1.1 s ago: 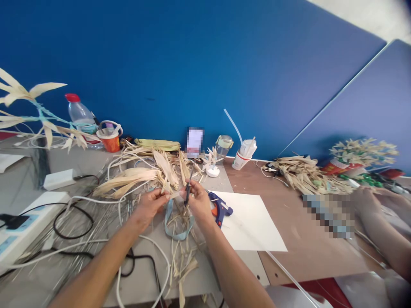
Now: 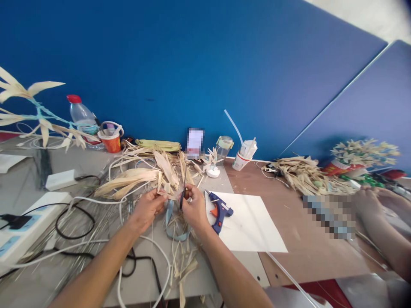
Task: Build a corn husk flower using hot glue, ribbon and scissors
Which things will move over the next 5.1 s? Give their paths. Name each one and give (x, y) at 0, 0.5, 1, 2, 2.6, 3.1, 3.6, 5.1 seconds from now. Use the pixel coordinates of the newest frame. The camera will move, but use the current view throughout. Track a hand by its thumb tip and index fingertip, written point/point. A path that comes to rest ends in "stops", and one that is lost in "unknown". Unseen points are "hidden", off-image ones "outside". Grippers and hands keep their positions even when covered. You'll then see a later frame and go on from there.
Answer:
black-handled scissors: (184, 190) (185, 191) (176, 205) (175, 207) (175, 208) (177, 204) (181, 204) (180, 208)
small corn husk petal piece: (169, 195) (157, 189) (144, 180) (145, 180) (146, 180) (144, 180) (146, 181) (150, 182)
left hand: (171, 194)/(166, 196) (166, 192)/(162, 191) (158, 185)/(151, 184) (158, 185)/(152, 185) (158, 185)/(152, 186) (158, 185)/(152, 186) (156, 185)/(151, 186) (160, 190)/(155, 189)
right hand: (180, 197)/(182, 185) (181, 197)/(182, 185) (174, 211)/(172, 205) (170, 213)/(170, 209) (170, 214)/(170, 209) (172, 209)/(173, 205) (182, 211)/(180, 212) (187, 217)/(183, 219)

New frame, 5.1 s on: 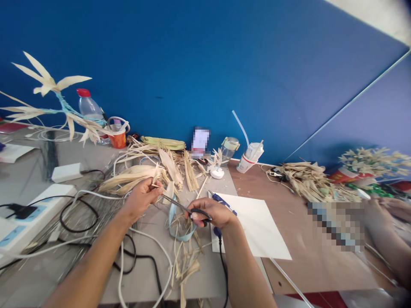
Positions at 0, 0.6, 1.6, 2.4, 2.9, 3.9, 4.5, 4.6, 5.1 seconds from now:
black-handled scissors: (185, 208) (185, 207) (185, 207) (190, 190) (183, 193) stops
small corn husk petal piece: (155, 180) (155, 180) (155, 179) (159, 182) (163, 185) (168, 189) (173, 188) stops
left hand: (164, 188)/(160, 187) (163, 188)/(158, 187) (164, 187)/(159, 187) (169, 188)/(163, 187) (171, 190)/(167, 191) (172, 192)/(168, 192) (179, 195)/(172, 195) (179, 195)/(173, 197) (179, 195)/(175, 198)
right hand: (192, 217)/(187, 219) (191, 216)/(188, 218) (190, 217)/(188, 216) (189, 198)/(194, 184) (184, 197)/(185, 184) (184, 198)/(183, 192) (180, 192)/(176, 194) (182, 191)/(178, 194) (180, 195)/(178, 198)

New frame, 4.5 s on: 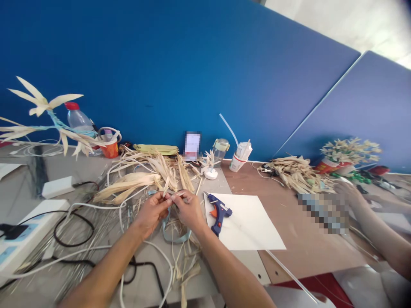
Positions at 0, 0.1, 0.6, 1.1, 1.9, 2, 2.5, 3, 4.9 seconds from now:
small corn husk petal piece: (168, 193) (169, 194) (171, 194) (174, 193) (176, 194) (176, 194) (175, 193) (174, 194) (161, 190)
left hand: (174, 199)/(168, 200) (174, 199)/(169, 201) (175, 199)/(170, 203) (170, 197)/(172, 197) (174, 201)/(171, 204) (174, 201)/(171, 204) (174, 200)/(170, 203) (175, 200)/(170, 201) (163, 196)/(158, 195)
right hand: (175, 196)/(171, 199) (177, 195)/(174, 198) (175, 199)/(174, 202) (179, 195)/(180, 202) (176, 197)/(178, 203) (176, 197)/(177, 204) (177, 197)/(178, 204) (175, 197)/(177, 205) (222, 210)/(222, 214)

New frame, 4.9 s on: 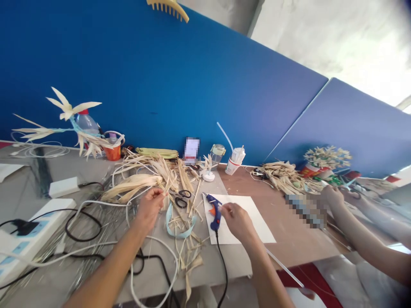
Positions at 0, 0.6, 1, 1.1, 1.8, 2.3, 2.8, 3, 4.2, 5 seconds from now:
blue hot glue gun: (215, 210) (220, 207) (228, 199) (225, 198) (194, 197) (193, 199) (191, 200) (190, 201) (192, 200) (214, 192)
right hand: (220, 207)/(220, 211) (221, 210)/(223, 217) (237, 199)/(223, 202) (230, 198)/(217, 202) (192, 211)/(189, 206) (190, 208)/(189, 209) (189, 210)/(189, 211) (188, 210)/(190, 212) (189, 210)/(189, 212) (217, 190)/(210, 201)

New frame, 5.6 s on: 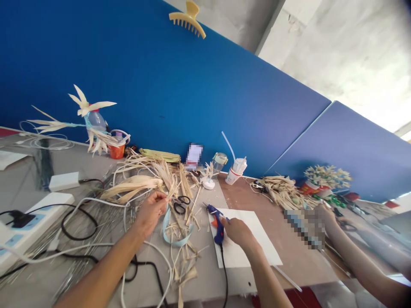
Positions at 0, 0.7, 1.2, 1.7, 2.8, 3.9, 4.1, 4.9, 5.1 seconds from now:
left hand: (170, 199)/(165, 199) (175, 200)/(170, 201) (177, 203)/(174, 202) (171, 197)/(168, 199) (175, 202)/(170, 201) stops
right hand: (221, 216)/(227, 231) (175, 200)/(175, 202) (176, 198)/(177, 202) (175, 201)/(175, 201) (175, 202)/(178, 198) (178, 201)/(180, 198) (180, 201)/(182, 197) (187, 197)/(184, 195) (187, 193)/(183, 197)

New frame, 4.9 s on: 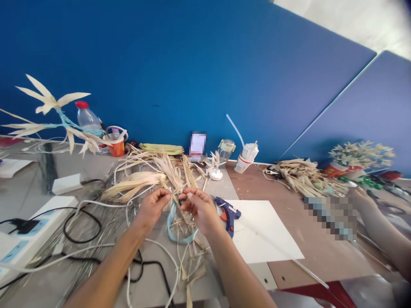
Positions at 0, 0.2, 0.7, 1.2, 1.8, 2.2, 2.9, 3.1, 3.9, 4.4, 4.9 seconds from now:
small corn husk petal piece: (175, 192) (177, 193) (181, 196) (179, 195) (185, 202) (188, 212) (173, 196) (171, 190) (178, 197) stops
thin pale stem stick: (205, 184) (205, 184) (205, 184) (205, 184) (205, 184) (205, 184) (205, 184) (205, 184) (206, 184) (221, 179) (205, 178)
left hand: (173, 195)/(172, 197) (175, 197)/(174, 197) (176, 199)/(177, 199) (174, 198)/(174, 198) (183, 206)/(182, 209) (183, 214)/(183, 216) (172, 202)/(171, 204) (170, 199)/(169, 200) (176, 205)/(175, 206) stops
right hand: (188, 194)/(186, 191) (188, 188)/(185, 193) (188, 192)/(187, 196) (188, 193)/(189, 195) (192, 193)/(188, 194) (185, 203)/(189, 207) (202, 185)/(201, 187) (218, 185)/(214, 180) (197, 194)/(197, 185) (219, 172)/(216, 172) (203, 182)/(196, 180)

